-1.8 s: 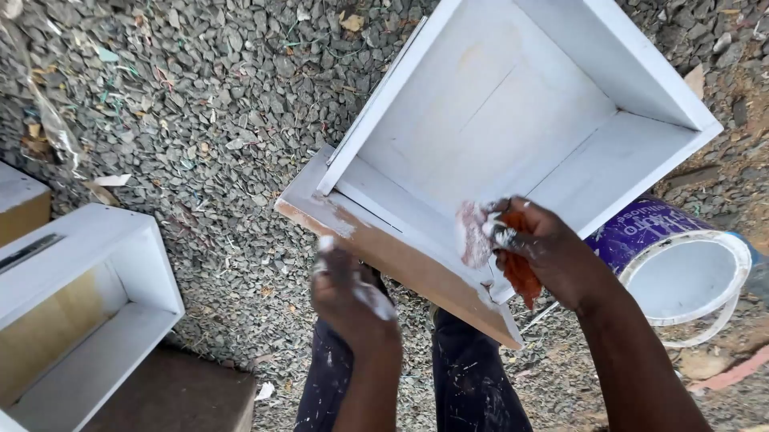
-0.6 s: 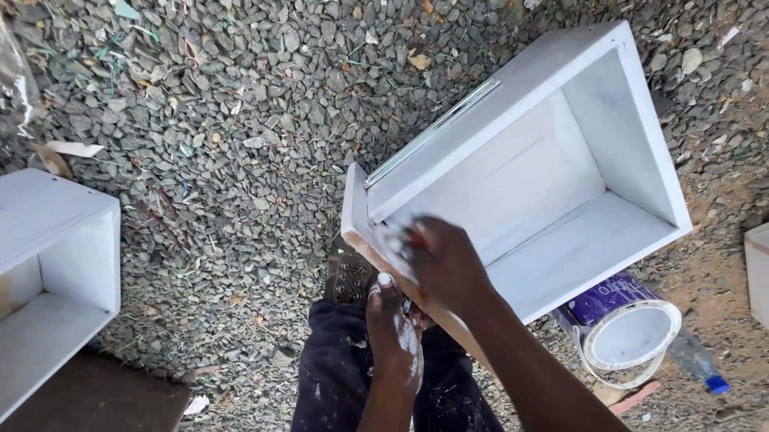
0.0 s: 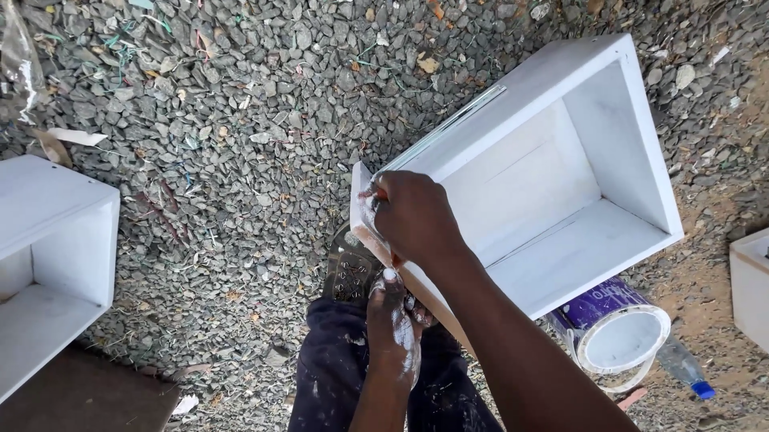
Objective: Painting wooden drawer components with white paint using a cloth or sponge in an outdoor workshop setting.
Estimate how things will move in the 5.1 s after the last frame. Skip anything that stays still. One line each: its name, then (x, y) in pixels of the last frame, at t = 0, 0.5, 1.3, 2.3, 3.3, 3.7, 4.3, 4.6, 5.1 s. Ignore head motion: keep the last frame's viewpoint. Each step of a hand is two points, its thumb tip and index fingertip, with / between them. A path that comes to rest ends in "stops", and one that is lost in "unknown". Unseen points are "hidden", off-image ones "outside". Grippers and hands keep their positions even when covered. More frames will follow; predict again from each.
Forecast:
paint-soaked orange cloth pad: (375, 198) (469, 269) (424, 179) (456, 228) (448, 283) (458, 294) (594, 391) (667, 392) (633, 338)
left hand: (391, 279)/(407, 279) (392, 272)/(407, 278) (384, 275)/(404, 311) (420, 285)/(430, 310) (399, 292)/(415, 315) (386, 293)/(402, 320) (513, 337)/(506, 363) (590, 401)/(583, 411) (577, 373)/(569, 380)
right hand: (386, 208)/(381, 201) (468, 271)/(474, 274) (438, 204)/(431, 186) (465, 220)/(455, 216) (459, 283)/(460, 297) (450, 282)/(452, 293) (593, 392)/(601, 389) (668, 385)/(707, 385) (658, 343)/(651, 329)

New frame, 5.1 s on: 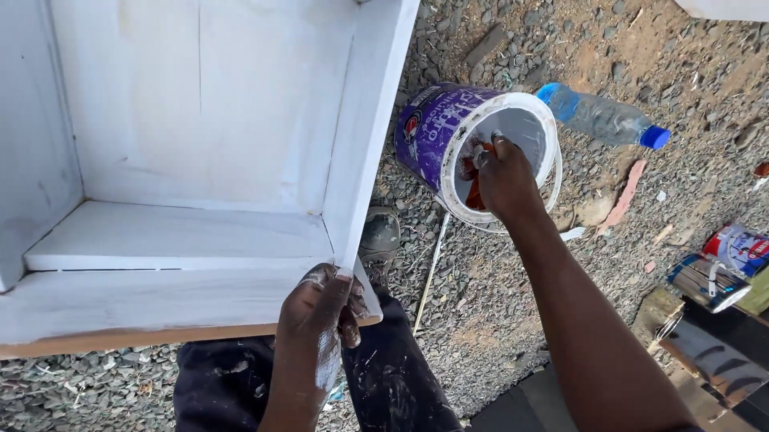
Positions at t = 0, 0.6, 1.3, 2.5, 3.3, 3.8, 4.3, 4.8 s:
paint-soaked orange cloth pad: (473, 170) (477, 169) (489, 202) (316, 283) (341, 281) (371, 289) (321, 284) (309, 207)
left hand: (343, 280)/(356, 289) (316, 282)/(326, 314) (240, 287)/(246, 319) (185, 291)/(201, 334) (181, 287)/(197, 330) (172, 290)/(185, 333) (168, 292)/(177, 335) (162, 286)/(187, 327)
right hand: (494, 158)/(490, 145) (491, 157)/(483, 158) (488, 185)/(484, 187) (307, 278)/(319, 261) (354, 281)/(344, 281) (365, 277)/(356, 277) (309, 289)/(314, 274) (315, 220)/(298, 203)

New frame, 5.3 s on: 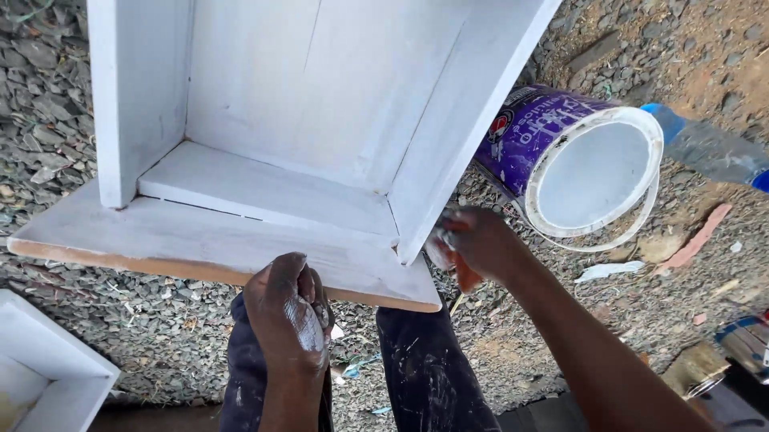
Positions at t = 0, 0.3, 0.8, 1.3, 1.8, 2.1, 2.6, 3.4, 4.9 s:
paint-soaked orange cloth pad: (449, 252) (443, 274) (451, 251) (428, 266) (483, 252) (482, 260) (461, 212) (306, 274) (388, 321)
left hand: (294, 260)/(299, 292) (290, 258)/(296, 293) (292, 251)/(301, 283) (316, 248)/(323, 280) (476, 306)/(478, 332) (483, 302)/(485, 330) (394, 291)/(409, 319) (101, 361)/(138, 362) (184, 271)/(205, 291)
right hand: (455, 235)/(443, 243) (447, 267)/(430, 259) (460, 256)/(468, 262) (447, 273)/(432, 270) (499, 259)/(465, 200) (488, 256)/(461, 241) (466, 210)/(454, 205) (299, 272)/(309, 266) (400, 339)/(382, 314)

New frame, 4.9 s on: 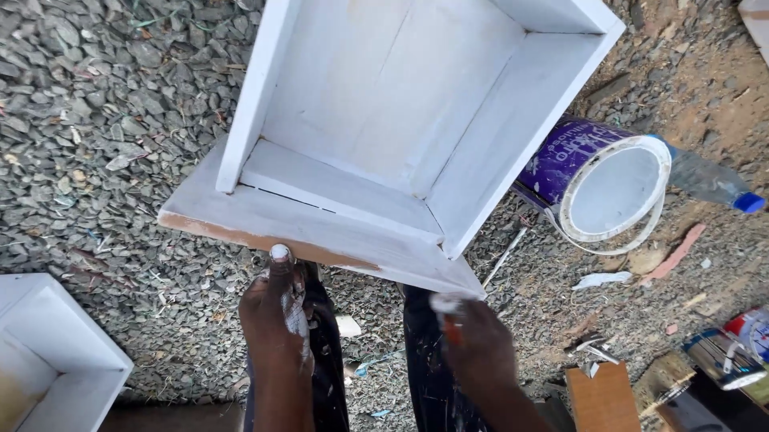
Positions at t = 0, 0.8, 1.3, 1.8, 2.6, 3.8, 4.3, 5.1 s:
paint-soaked orange cloth pad: (448, 314) (545, 307) (393, 253) (247, 198) (409, 217) (600, 203) (590, 237) (301, 279)
left hand: (277, 265)/(293, 285) (277, 270)/(285, 289) (282, 257)/(296, 286) (287, 257)/(297, 284) (300, 284)/(307, 282) (477, 289)/(479, 285) (207, 323)/(251, 314) (49, 388)/(90, 376)
right hand: (458, 330)/(443, 308) (552, 315)/(546, 304) (397, 258)/(387, 241) (253, 207)/(233, 178) (421, 204)/(411, 198) (620, 186)/(611, 185) (613, 230)/(593, 206) (301, 287)/(305, 276)

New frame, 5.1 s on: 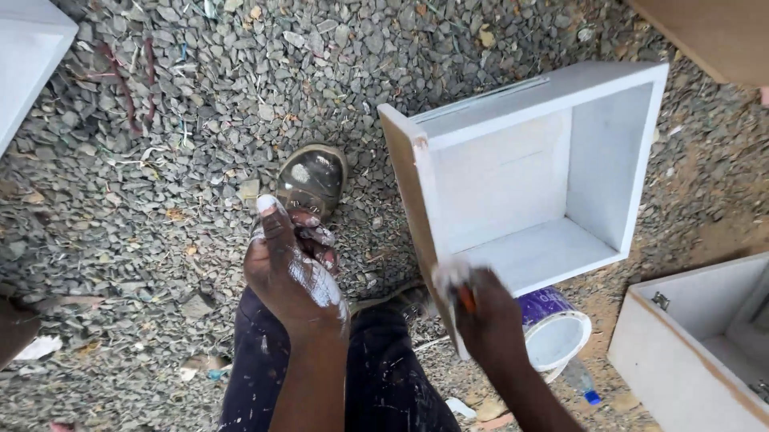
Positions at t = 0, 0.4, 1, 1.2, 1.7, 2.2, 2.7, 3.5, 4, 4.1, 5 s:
paint-soaked orange cloth pad: (457, 286) (422, 136) (453, 149) (487, 288) (463, 269) (468, 346) (443, 395) (422, 213) (414, 324) (405, 333) (534, 427)
left hand: (271, 215)/(299, 232) (272, 205)/(304, 219) (296, 216)/(320, 222) (343, 212)/(353, 219) (351, 200)/(370, 220) (344, 209)/(367, 224) (371, 207)/(380, 221) (247, 197)/(291, 207) (379, 214)/(382, 209) (386, 215)/(394, 215) (383, 221)/(394, 221)
right hand: (453, 292)/(460, 286) (426, 166)/(434, 162) (463, 162)/(460, 127) (484, 281)/(469, 283) (465, 251)/(459, 255) (458, 361)/(461, 337) (447, 399)/(452, 393) (441, 212)/(428, 198) (427, 331)/(418, 320) (419, 349)/(412, 325) outside/(550, 416)

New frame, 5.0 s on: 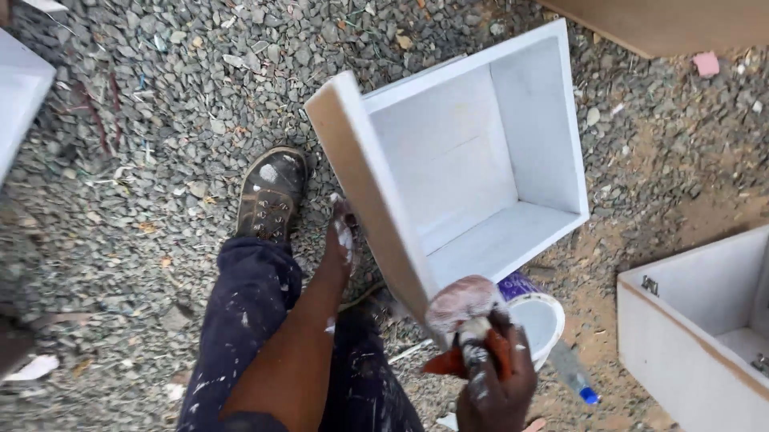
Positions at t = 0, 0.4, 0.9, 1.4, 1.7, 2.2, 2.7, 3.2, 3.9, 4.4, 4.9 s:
white-painted wooden drawer with brown front panel: (451, 174) (522, 206) (434, 228) stops
paint-soaked orange cloth pad: (466, 326) (624, 426) outside outside (567, 397) (534, 296) (527, 301) (522, 289) (517, 313) (512, 310) (573, 349)
left hand: (337, 203)/(354, 211) (450, 180)/(426, 227) (584, 227)/(575, 193) (490, 390)/(470, 405) (474, 403)/(452, 411) (496, 398)/(479, 380) (455, 380)/(450, 370) (455, 383)/(453, 356) (461, 382)/(463, 364) (467, 373)/(471, 361) (483, 317)/(463, 336)
right hand: (482, 347)/(481, 318) outside/(642, 405) outside outside (570, 407)/(578, 395) (538, 306)/(532, 299) (545, 294)/(537, 294) (526, 284)/(527, 283) (527, 305)/(526, 307) (514, 298)/(513, 305) (611, 354)/(567, 321)

